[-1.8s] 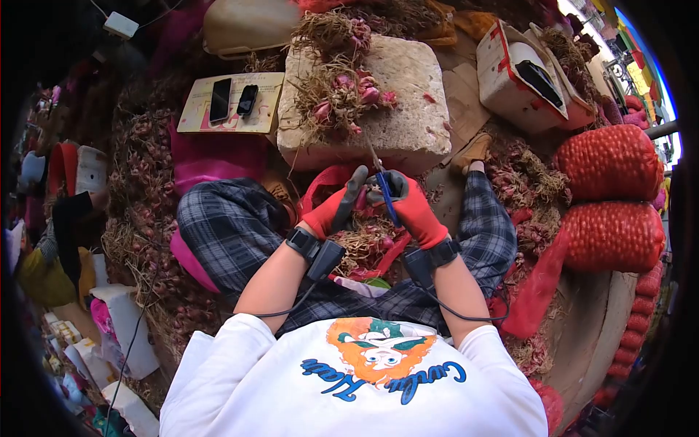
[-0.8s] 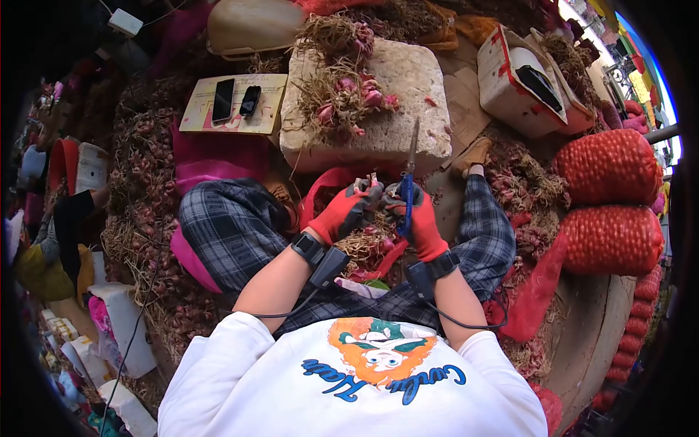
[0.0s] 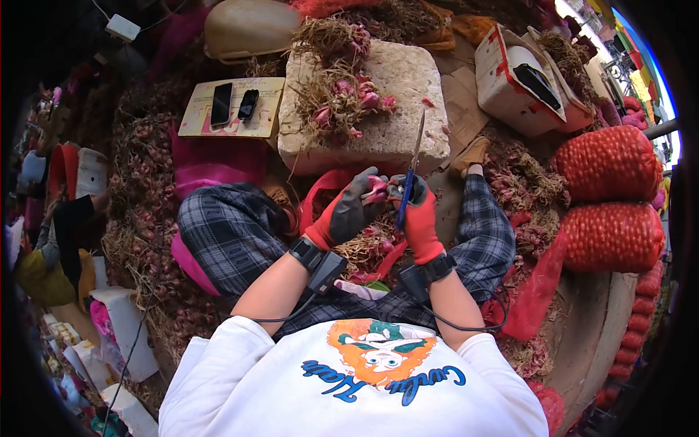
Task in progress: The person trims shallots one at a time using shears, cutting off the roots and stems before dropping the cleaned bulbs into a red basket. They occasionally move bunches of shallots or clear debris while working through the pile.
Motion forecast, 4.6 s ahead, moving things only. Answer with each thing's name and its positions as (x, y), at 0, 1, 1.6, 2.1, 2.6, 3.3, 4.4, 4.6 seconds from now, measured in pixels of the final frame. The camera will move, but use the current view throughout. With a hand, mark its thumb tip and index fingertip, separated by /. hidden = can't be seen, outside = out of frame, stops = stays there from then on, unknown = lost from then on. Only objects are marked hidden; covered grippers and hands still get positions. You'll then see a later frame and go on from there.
blue-handled shears: (413, 168) (407, 165) (388, 168) (394, 212) (386, 213) (386, 230) (402, 217) (398, 217)
pink shallot cluster: (376, 190) (368, 203) (363, 202) (341, 174) (360, 194) (371, 209) (371, 193) (372, 193)
left hand: (368, 187)/(375, 169) (359, 180)/(372, 189) (357, 180)/(371, 193) (329, 161)/(344, 169) (357, 183)/(369, 181) (370, 204)/(367, 193) (366, 193)/(371, 176) (367, 194)/(372, 176)
right hand: (392, 193)/(394, 180) (391, 189)/(386, 179) (380, 187)/(378, 183) (387, 229)/(393, 218) (374, 232)/(389, 215) (376, 243)/(387, 234) (395, 238)/(397, 232) (393, 234)/(400, 224)

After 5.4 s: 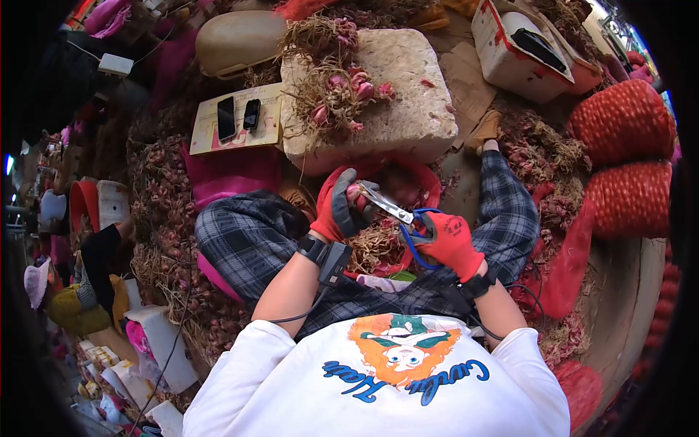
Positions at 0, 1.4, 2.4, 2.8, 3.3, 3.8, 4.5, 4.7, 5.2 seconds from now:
blue-handled shears: (406, 217) (404, 180) (399, 206) (401, 209) (401, 210) (404, 213) (417, 217) (418, 220) (398, 186)
pink shallot cluster: (357, 196) hidden (364, 178) (369, 186) (366, 188) (362, 186) (367, 185) (368, 190) (360, 175)
left hand: (349, 171)/(368, 185) (379, 184)/(382, 168) (351, 169)/(363, 164) (352, 172)/(370, 171) (352, 168)/(371, 171) (350, 169)/(367, 177) (355, 164)/(367, 168) (355, 169)/(368, 171) (345, 165)/(351, 152)
right hand: (412, 240)/(422, 225) (395, 200)/(390, 197) (395, 227)/(409, 211) (400, 225)/(405, 213) (399, 230)/(409, 216) (401, 233)/(417, 216) (418, 235)/(430, 223) (419, 238)/(429, 225) (388, 214)/(405, 194)

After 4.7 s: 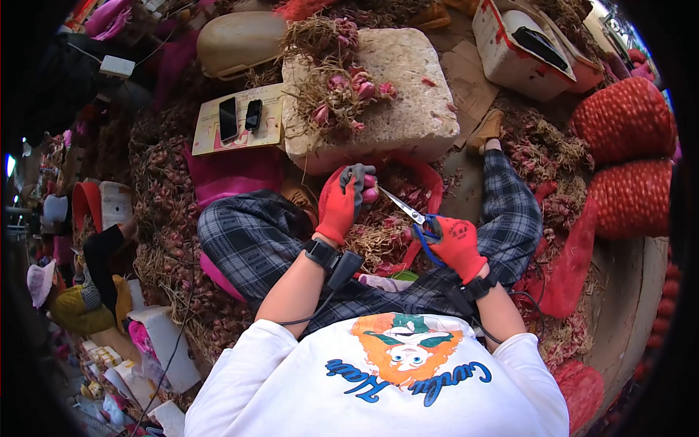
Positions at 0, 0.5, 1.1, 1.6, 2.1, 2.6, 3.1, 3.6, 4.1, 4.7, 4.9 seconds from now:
blue-handled shears: (419, 220) (399, 185) (402, 199) (393, 175) (403, 173) (421, 172) (413, 170) (386, 181) (395, 177) (372, 202) (387, 193)
pink shallot cluster: (369, 189) (361, 174) (359, 172) (378, 189) (380, 188) (384, 193) (383, 193) hidden hidden hidden (375, 202)
left hand: (356, 168)/(370, 171) (345, 165)/(351, 151) (347, 171)/(348, 151) (366, 181)/(375, 174) (367, 170)/(382, 169) (377, 180)/(389, 183) (379, 184)/(385, 193) (382, 193)/(386, 194) (377, 192)/(383, 196) (375, 186)/(384, 195) (369, 190)/(375, 198)
right hand: (421, 237)/(431, 224) (389, 213)/(406, 193) (400, 220)/(402, 213) (388, 197)/(391, 179) (389, 195)/(393, 173) (403, 195)/(401, 186) (392, 203)/(396, 189) (392, 207)/(394, 186) (391, 206)/(391, 189) (388, 219)/(385, 196) (385, 216)/(385, 196)

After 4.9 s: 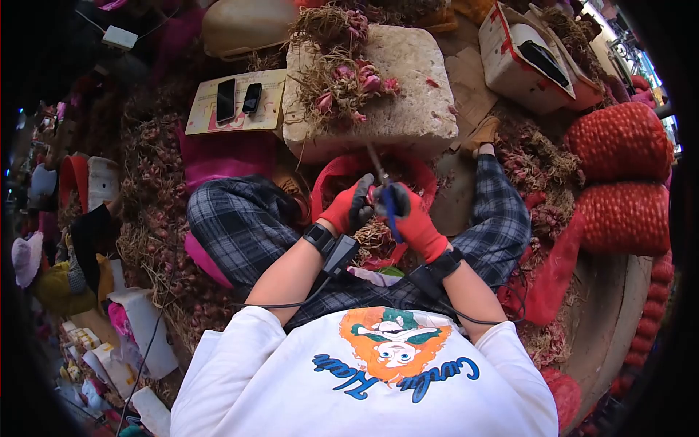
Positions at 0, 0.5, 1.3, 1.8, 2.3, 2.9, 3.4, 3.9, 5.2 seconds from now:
blue-handled shears: (386, 186) (401, 191) (420, 144) (384, 73) (428, 151) (421, 167) (416, 168) (429, 164) (400, 173)
pink shallot cluster: (371, 194) (348, 163) hidden hidden hidden hidden hidden hidden hidden
pink shallot cluster: (389, 85) (389, 85) (389, 85) (373, 84) (407, 178) (396, 188) (385, 183) (391, 184) (391, 202)
left hand: (366, 182)/(371, 191) (326, 148)/(338, 160) (164, 186)/(172, 175) (352, 149)/(363, 154) (399, 183)/(400, 161) (392, 187)/(394, 178) (375, 174)/(387, 177) (373, 179)/(381, 173) (384, 203)/(399, 200)
right hand: (382, 209)/(384, 189) (399, 213)/(410, 194) (412, 167)/(421, 148) (391, 93)/(394, 78) (416, 176)/(408, 167) (406, 191)/(408, 176) (410, 189)/(410, 175) (411, 181)/(404, 171) (398, 195)/(397, 183)

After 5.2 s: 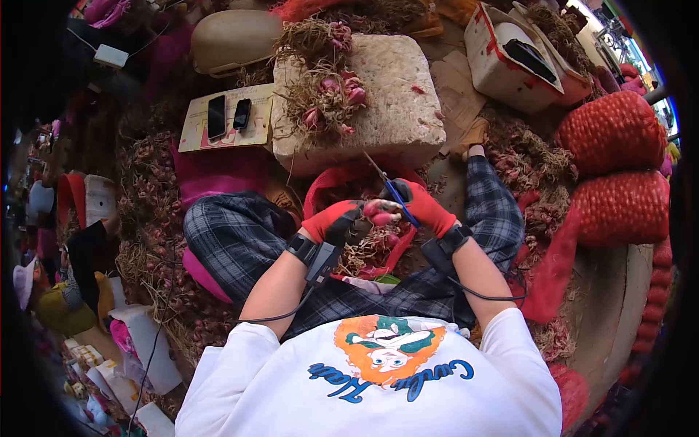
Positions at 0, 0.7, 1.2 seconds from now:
blue-handled shears: (388, 182) (424, 170) (408, 177)
pink shallot cluster: (380, 212) (390, 182) (375, 190)
left hand: (373, 213)/(387, 209) (351, 177)/(364, 180) (371, 199)/(368, 191)
right hand: (387, 204)/(386, 193) (404, 193)/(404, 178) (389, 207)/(393, 188)

